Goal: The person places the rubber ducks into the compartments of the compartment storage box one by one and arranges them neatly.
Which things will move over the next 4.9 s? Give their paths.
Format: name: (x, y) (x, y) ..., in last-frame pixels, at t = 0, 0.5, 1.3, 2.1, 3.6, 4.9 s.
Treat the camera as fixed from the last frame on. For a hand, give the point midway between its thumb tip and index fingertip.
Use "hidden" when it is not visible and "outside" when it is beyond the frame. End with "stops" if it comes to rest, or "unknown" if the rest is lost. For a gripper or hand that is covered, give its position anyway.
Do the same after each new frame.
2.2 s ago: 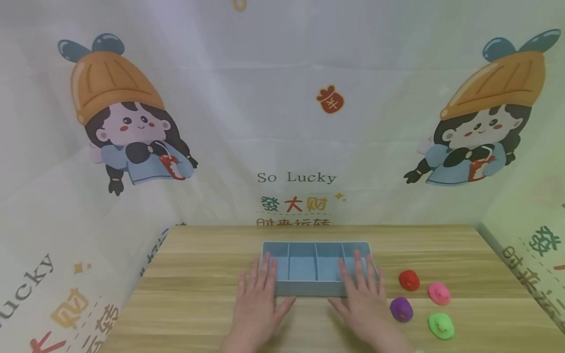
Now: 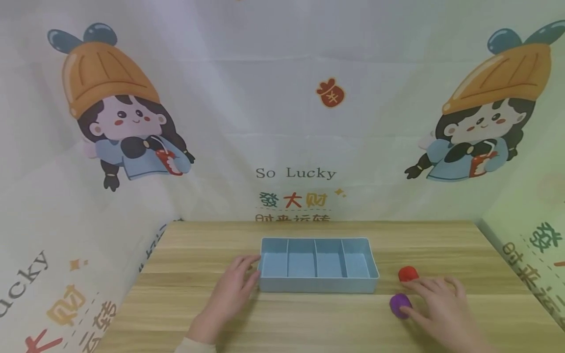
purple rubber duck: (400, 306) (400, 306) (400, 304) (396, 298) (381, 278) (338, 263)
right hand: (386, 288) (383, 295) (383, 298) (381, 292) (365, 273) (326, 260)

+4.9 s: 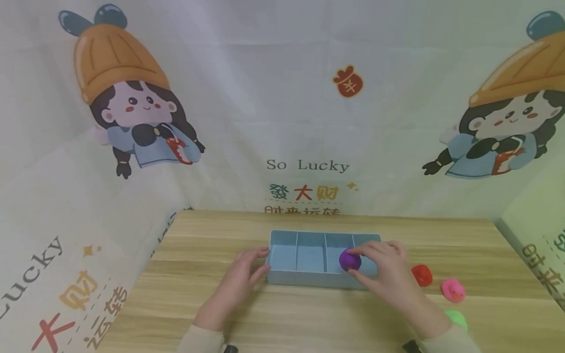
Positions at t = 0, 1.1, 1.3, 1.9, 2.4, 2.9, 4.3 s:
purple rubber duck: (350, 260) (310, 253) (305, 252) (297, 248) (289, 247) (283, 251) (281, 256)
right hand: (337, 256) (300, 250) (295, 247) (286, 244) (279, 243) (274, 246) (274, 250)

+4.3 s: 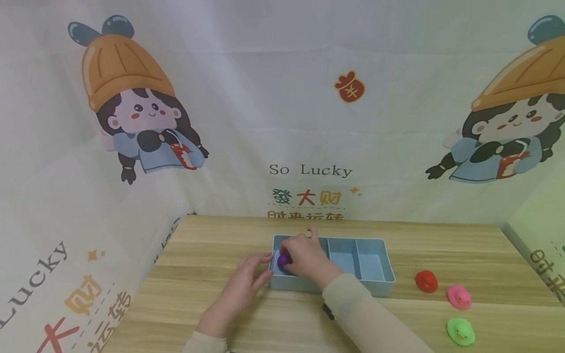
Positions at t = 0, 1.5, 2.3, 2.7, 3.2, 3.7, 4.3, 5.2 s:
right hand: (277, 255) (284, 243) (296, 249) (304, 251) (322, 249) (337, 251) (352, 254) (380, 251)

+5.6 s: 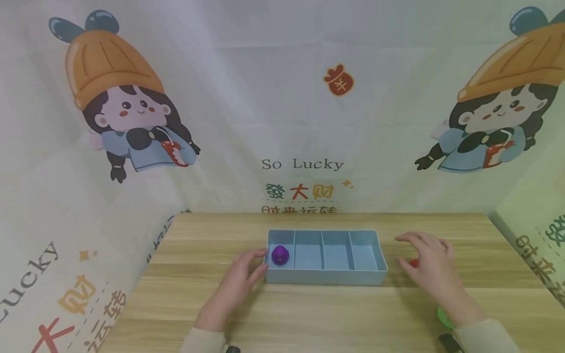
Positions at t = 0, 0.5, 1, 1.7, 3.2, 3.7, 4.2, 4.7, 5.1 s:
red rubber duck: (415, 264) (415, 264) (415, 264) (418, 267) (416, 263) (414, 259) (410, 254) (406, 249) (403, 245)
right hand: (381, 243) (392, 251) (397, 258) (400, 263) (397, 257) (395, 254) (392, 248) (389, 243) (386, 241)

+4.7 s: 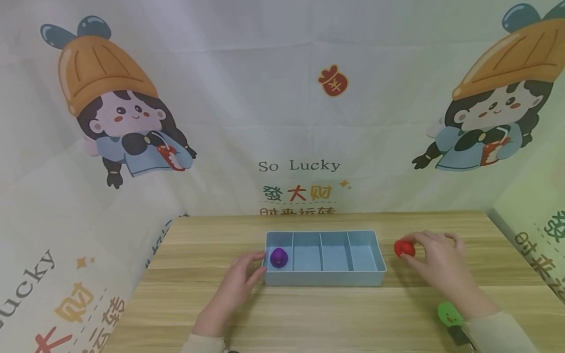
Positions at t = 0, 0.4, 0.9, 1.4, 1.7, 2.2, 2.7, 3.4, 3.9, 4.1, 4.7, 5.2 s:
red rubber duck: (404, 249) (400, 245) (392, 245) (383, 243) (376, 242) (367, 244) (353, 245) (341, 247) (326, 247) (322, 247) (314, 248) (310, 249)
right hand: (388, 243) (384, 241) (376, 240) (368, 239) (363, 239) (354, 241) (339, 241) (327, 242) (315, 243) (312, 244) (303, 245) (298, 246)

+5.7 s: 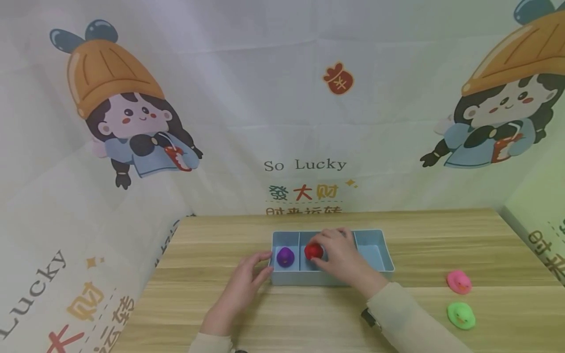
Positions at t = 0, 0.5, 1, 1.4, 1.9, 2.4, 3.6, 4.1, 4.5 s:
right hand: (302, 248) (302, 250) (302, 250) (303, 251) (303, 251) (299, 249) (345, 258) (389, 269) (417, 275)

